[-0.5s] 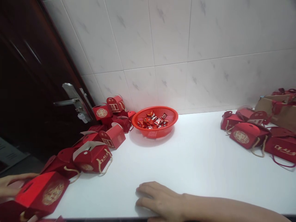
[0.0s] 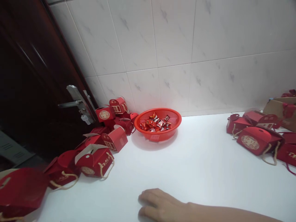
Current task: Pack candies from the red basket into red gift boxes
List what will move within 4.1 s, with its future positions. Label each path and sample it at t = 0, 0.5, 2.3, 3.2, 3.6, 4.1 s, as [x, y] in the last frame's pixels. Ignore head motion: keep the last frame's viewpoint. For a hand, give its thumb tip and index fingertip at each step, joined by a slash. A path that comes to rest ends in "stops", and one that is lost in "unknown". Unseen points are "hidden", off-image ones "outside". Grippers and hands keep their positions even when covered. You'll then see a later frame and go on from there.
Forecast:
red gift box with rope handles: hidden [133, 145] hidden [169, 158] stops
right hand: outside/[139, 215] [163, 157]/[160, 154] unknown

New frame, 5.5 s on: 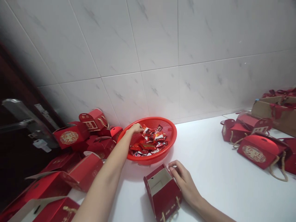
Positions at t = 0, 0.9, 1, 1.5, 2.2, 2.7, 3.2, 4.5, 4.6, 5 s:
bunch of red and white wrapped candies: hidden hidden hidden hidden hidden hidden [143, 134] [182, 154] [184, 152] [184, 150]
left hand: [147, 129]/[143, 131] [135, 154]/[142, 147] [137, 147]/[141, 144] [138, 148]/[140, 144] [140, 131]/[137, 135] [136, 151]/[137, 149] [147, 131]/[143, 137] [187, 151]/[183, 160] [183, 145]/[183, 154] [172, 146]/[176, 136]
right hand: [170, 165]/[169, 171] [170, 168]/[169, 172] [170, 168]/[169, 172] [170, 168]/[169, 173] [170, 168]/[169, 173] [170, 167]/[169, 173] [170, 165]/[170, 171] [189, 155]/[187, 159] [189, 153]/[187, 158] [189, 151]/[187, 157]

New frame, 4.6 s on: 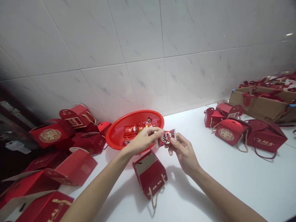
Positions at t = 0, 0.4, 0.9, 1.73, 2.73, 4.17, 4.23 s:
bunch of red and white wrapped candies: [166, 138] [167, 136] [168, 136] [169, 143] stops
left hand: [165, 131]/[166, 139] [157, 133]/[161, 125] [162, 138]/[161, 131] [169, 150]/[176, 141] [126, 143]/[133, 139] [140, 137]/[145, 133] [140, 138]/[145, 135]
right hand: [171, 138]/[169, 142] [171, 136]/[170, 142] [173, 134]/[170, 138] [172, 136]/[168, 138] [164, 144]/[166, 140] [162, 148]/[165, 141] [162, 148]/[165, 141]

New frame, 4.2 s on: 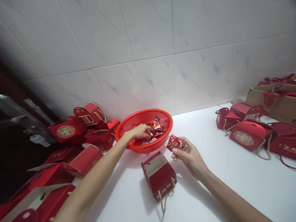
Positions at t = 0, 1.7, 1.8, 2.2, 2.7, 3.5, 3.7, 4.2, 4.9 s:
left hand: [148, 137]/[153, 134] [143, 132]/[141, 133] unknown
right hand: [172, 149]/[174, 141] [178, 140]/[175, 144] [180, 139]/[176, 143] [181, 140]/[177, 142] stops

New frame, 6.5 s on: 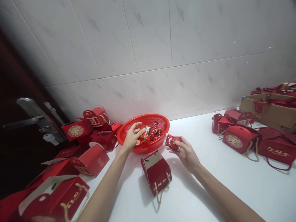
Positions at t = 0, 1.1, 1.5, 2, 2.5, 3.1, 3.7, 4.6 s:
bunch of red and white wrapped candies: [173, 142] [170, 139] [163, 145] [161, 148] [165, 144] [169, 140] [169, 157] [165, 161]
bunch of red and gold candy packets: [141, 132] [154, 142] [156, 139] [153, 141] [156, 136] [154, 132] [152, 137] [156, 141]
left hand: [148, 129]/[143, 124] [155, 150]/[156, 129] [156, 145]/[155, 126] [156, 137]/[158, 137] [152, 134]/[155, 133] [149, 133]/[150, 130] [147, 133]/[148, 128] [152, 137]/[152, 131]
right hand: [174, 141]/[174, 140] [175, 140]/[173, 138] [169, 148]/[169, 142] [166, 153]/[166, 144] [169, 150]/[170, 141] [173, 143]/[174, 141] [167, 158]/[169, 159] [172, 140]/[172, 138]

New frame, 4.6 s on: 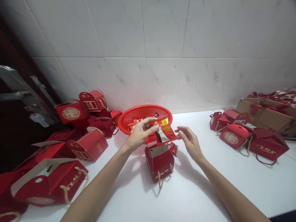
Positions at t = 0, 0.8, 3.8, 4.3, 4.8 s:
bunch of red and gold candy packets: [164, 131] [163, 132] [168, 137] [169, 135] [170, 134]
right hand: [178, 131]/[176, 129] [168, 141]/[170, 127] [173, 139]/[172, 134] stops

